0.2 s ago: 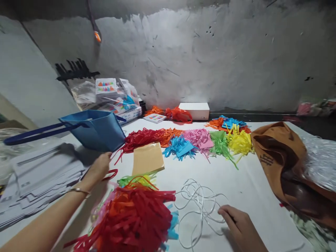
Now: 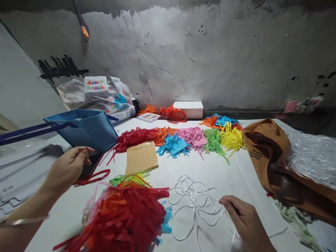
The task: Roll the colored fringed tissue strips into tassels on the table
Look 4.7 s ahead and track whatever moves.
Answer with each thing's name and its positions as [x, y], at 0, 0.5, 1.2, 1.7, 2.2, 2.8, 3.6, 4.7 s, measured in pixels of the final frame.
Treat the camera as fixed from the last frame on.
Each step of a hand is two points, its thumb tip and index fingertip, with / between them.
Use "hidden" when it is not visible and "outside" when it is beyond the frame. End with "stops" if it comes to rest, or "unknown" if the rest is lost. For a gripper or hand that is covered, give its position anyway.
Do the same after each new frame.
white string: [195, 200] [208, 207] [200, 204] stops
thin needle: hidden hidden [218, 246] [215, 248] outside outside outside [224, 244]
left hand: [89, 151]/[97, 156] [206, 218]/[202, 232] [207, 247]/[212, 251] [202, 250]/[209, 240] outside outside outside/[222, 249] [219, 247]/outside
right hand: [223, 203]/[220, 207] [245, 216]/[244, 224] [241, 209]/[239, 212] [239, 220]/[238, 225] [227, 218]/[227, 226] [214, 220]/[214, 231] unknown

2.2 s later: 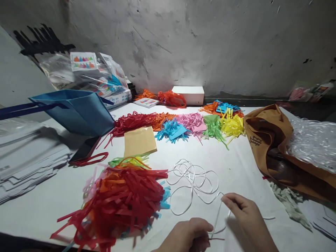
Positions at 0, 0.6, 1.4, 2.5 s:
thin needle: [215, 239] [209, 231] [214, 228] [219, 219]
left hand: [203, 245]/[210, 229] [201, 242]/[206, 230] [211, 231]/[216, 223] [214, 222]/[209, 238]
right hand: [222, 197]/[222, 204] [210, 199]/[209, 208] unknown

